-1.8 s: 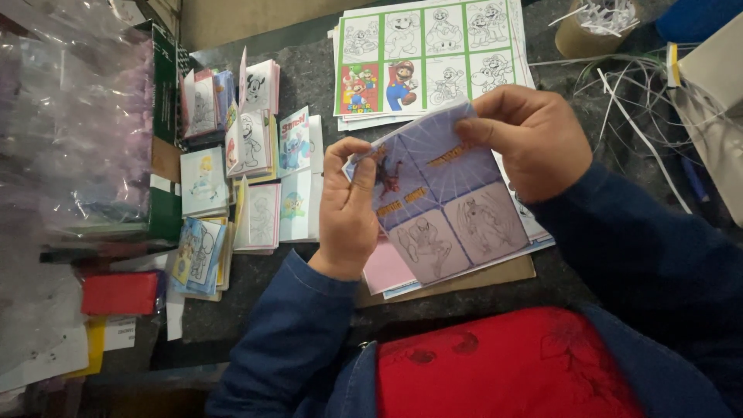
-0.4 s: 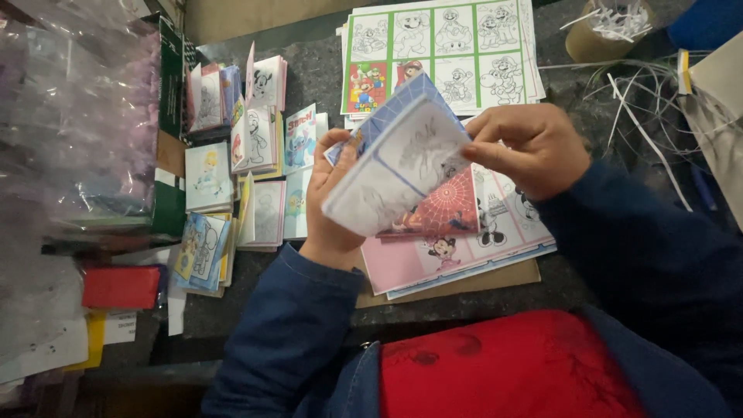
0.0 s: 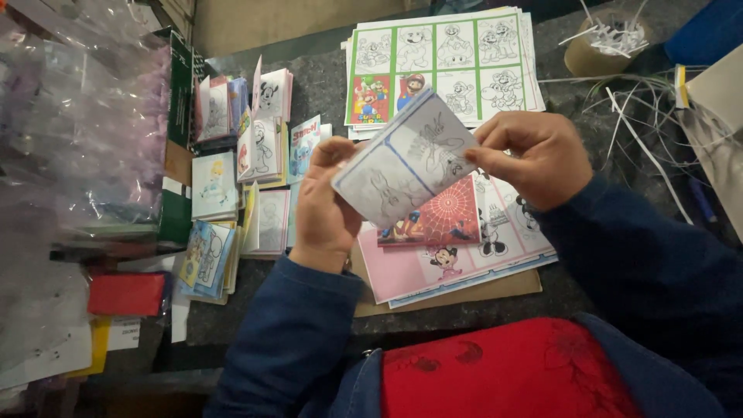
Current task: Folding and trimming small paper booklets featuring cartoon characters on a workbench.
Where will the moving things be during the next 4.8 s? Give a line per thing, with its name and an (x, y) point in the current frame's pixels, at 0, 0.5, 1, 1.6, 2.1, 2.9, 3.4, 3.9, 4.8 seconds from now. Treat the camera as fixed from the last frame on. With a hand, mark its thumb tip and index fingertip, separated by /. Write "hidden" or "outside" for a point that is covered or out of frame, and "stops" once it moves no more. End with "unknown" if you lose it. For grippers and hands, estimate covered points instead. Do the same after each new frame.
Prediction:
blue-bordered Spider-Man coloring sheet: (406, 160) (425, 189) (431, 187) (443, 181) (417, 173) (455, 197) (427, 179) (407, 136) (413, 117)
left hand: (345, 166)/(344, 145) (409, 175)/(411, 154) (411, 179)/(414, 164) (405, 177)/(417, 168) (365, 166)/(377, 156) (438, 200)/(443, 188) (392, 170)/(392, 165) (379, 167)/(381, 161) (420, 164)/(434, 155)
right hand: (472, 157)/(488, 169) (469, 192)/(484, 187) (470, 187)/(485, 180) (475, 184)/(473, 163) (519, 137)/(522, 145) (473, 200)/(472, 185) (468, 177)/(463, 168) (495, 139)/(490, 149) (471, 173)/(465, 169)

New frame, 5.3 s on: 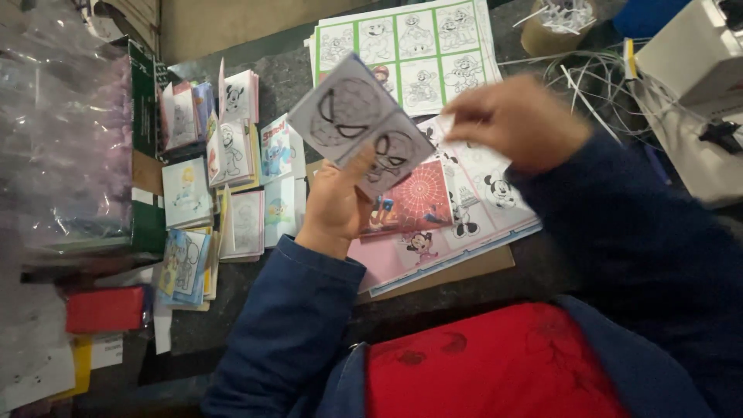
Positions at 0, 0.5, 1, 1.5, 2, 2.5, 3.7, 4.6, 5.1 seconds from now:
blue-bordered Spider-Man coloring sheet: (360, 128) (357, 152) (355, 174) (350, 175) (361, 242) (396, 278) (408, 245) (408, 245) (369, 209)
pink Minnie Mouse coloring sheet: (447, 209) (447, 209) (447, 209) (447, 209) (447, 209) (447, 209) (430, 210) (456, 221) (549, 143)
left hand: (366, 149)/(372, 127) (334, 137)/(352, 112) (352, 147)/(356, 124) (343, 154)/(337, 127) (360, 196)/(366, 176) (431, 256)/(425, 216) (402, 287)/(382, 263) (436, 323)/(425, 287) (402, 268)/(380, 231)
right hand: (454, 137)/(449, 121) (565, 184)/(569, 167) (576, 176)/(581, 162) (573, 180)/(582, 167) (570, 186)/(579, 173) (568, 188)/(575, 174) (527, 220)/(529, 198) (535, 191)/(523, 186) (659, 147)/(642, 143)

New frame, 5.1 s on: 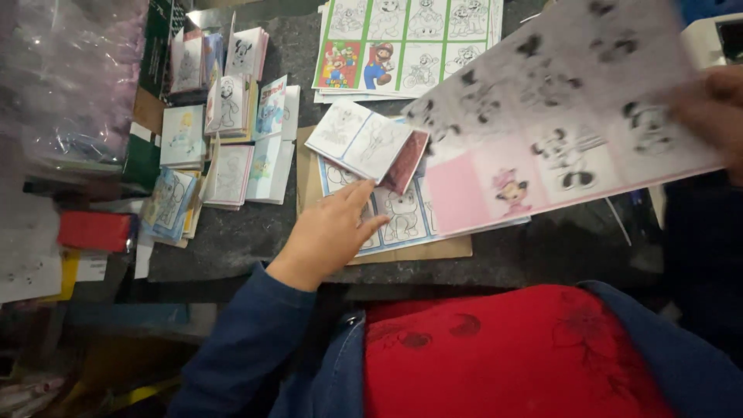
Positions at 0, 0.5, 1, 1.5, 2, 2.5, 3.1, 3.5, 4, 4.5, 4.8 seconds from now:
blue-bordered Spider-Man coloring sheet: (360, 140) (342, 123) stops
pink Minnie Mouse coloring sheet: (551, 122) (559, 99) (502, 84) (445, 167) (435, 125) (454, 125) (455, 130) (456, 135) stops
red Spider-Man folded booklet: (403, 161) (399, 187) hidden hidden hidden hidden hidden hidden hidden hidden hidden
left hand: (386, 219)/(371, 182) (397, 138)/(413, 135) (370, 123)/(383, 121) (381, 138)/(386, 147) (386, 137)/(384, 137) (399, 140)/(389, 115) (409, 146)/(413, 131) (413, 154)/(420, 139) (425, 157)/(418, 129) (412, 144)/(419, 128) (415, 144)/(421, 120)

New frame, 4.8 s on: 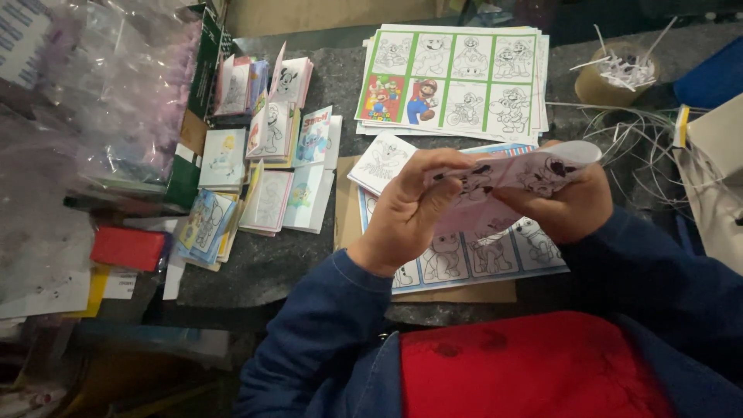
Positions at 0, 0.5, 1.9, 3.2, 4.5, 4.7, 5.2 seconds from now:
pink Minnie Mouse coloring sheet: (493, 188) (499, 186) (415, 147) (454, 174) (474, 191) (474, 190) (454, 156)
left hand: (457, 189)/(464, 167) (461, 184)/(463, 151) (352, 131)/(365, 133) (399, 141)/(408, 127) (451, 197)/(459, 192) (452, 197)/(459, 195) (434, 172)/(443, 162)
right hand: (503, 195)/(506, 174) (500, 194)/(502, 169) (500, 186)/(494, 185) (508, 169)/(505, 172) (571, 118)/(558, 116) (552, 130)/(538, 128) (585, 101)/(570, 106)

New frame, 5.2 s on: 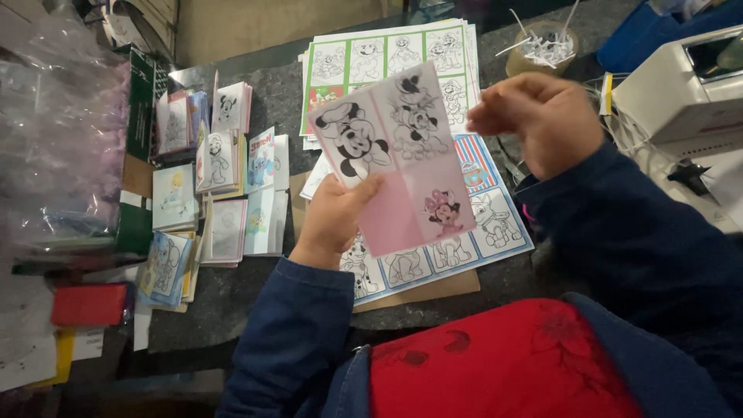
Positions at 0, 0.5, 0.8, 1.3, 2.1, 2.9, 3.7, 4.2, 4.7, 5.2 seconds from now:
pink Minnie Mouse coloring sheet: (395, 159) (394, 144) (398, 127) (399, 132) (401, 161) (417, 194) (436, 201) (441, 215) (447, 214) (457, 224)
left hand: (378, 179)/(386, 167) (363, 169)/(376, 162) (347, 157)/(360, 152) (345, 161)/(348, 146) (414, 197)/(413, 174) (400, 204)/(398, 185) (398, 203)/(402, 188) (402, 201)/(398, 192) (408, 206)/(404, 196) (413, 217)/(409, 212)
right hand: (500, 87)/(489, 95) (456, 148)/(466, 135) (464, 136)/(460, 125) (463, 143)/(455, 123) (440, 197)/(430, 182) (466, 173)/(465, 166) (462, 178)/(461, 168) (463, 178)/(460, 173) (466, 179)/(464, 181) (466, 191)/(471, 192)

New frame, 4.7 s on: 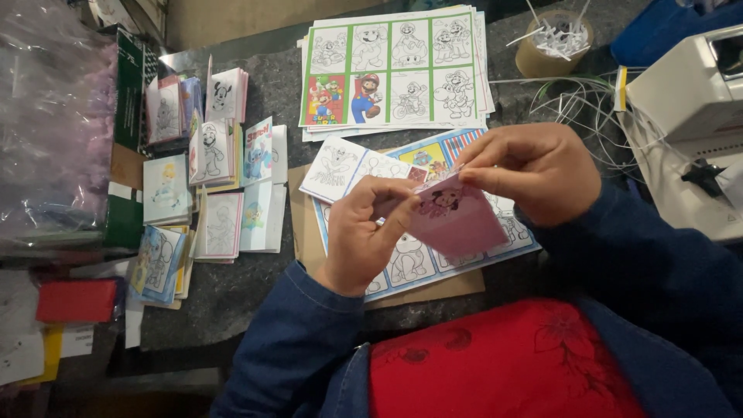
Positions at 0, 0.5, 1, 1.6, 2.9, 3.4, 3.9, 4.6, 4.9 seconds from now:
pink Minnie Mouse coloring sheet: (453, 212) (462, 223) (462, 219) (458, 210) (454, 205) (457, 209) (457, 206) (445, 200) (442, 201)
left hand: (412, 204)/(408, 193) (417, 214)/(413, 209) (417, 216)/(414, 212) (416, 212)/(409, 196) (419, 213)/(415, 198) (416, 208)/(413, 197) (416, 211)/(413, 198) (410, 202)/(405, 190) (407, 199)/(402, 189)
right hand: (473, 177)/(471, 179) (472, 189)/(478, 190) (472, 187)/(484, 177) (470, 187)/(485, 180) (474, 188)/(460, 182) (471, 183)/(463, 173) (471, 183)/(461, 171) (461, 180)/(460, 150) (463, 177)/(463, 156)

